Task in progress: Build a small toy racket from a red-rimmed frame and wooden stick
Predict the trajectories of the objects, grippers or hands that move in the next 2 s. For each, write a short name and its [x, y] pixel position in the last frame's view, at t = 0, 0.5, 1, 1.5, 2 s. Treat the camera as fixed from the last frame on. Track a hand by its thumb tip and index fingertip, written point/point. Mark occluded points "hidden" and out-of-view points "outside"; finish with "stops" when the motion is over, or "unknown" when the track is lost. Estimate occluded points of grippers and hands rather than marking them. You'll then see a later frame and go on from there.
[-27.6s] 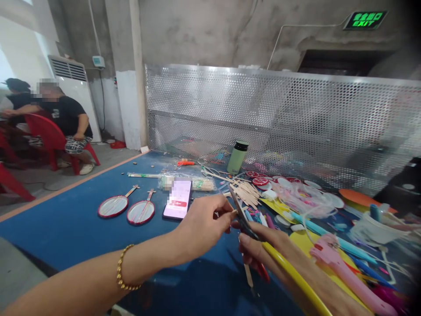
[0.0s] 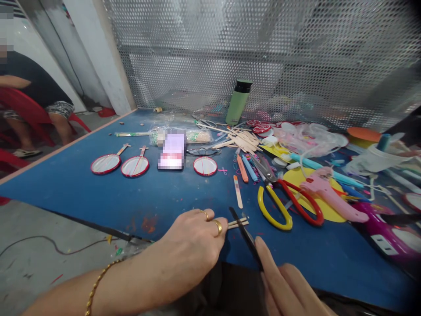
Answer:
pair of thin wooden sticks: [234, 224] [235, 225] [235, 228] [233, 231] [224, 197]
small saw with orange handle and black blade: hidden hidden [291, 198] [267, 184] [264, 181]
left hand: [222, 238]/[222, 241] [217, 240]/[221, 239] [213, 235]/[221, 232] [214, 228]/[216, 233] [206, 196]/[212, 199]

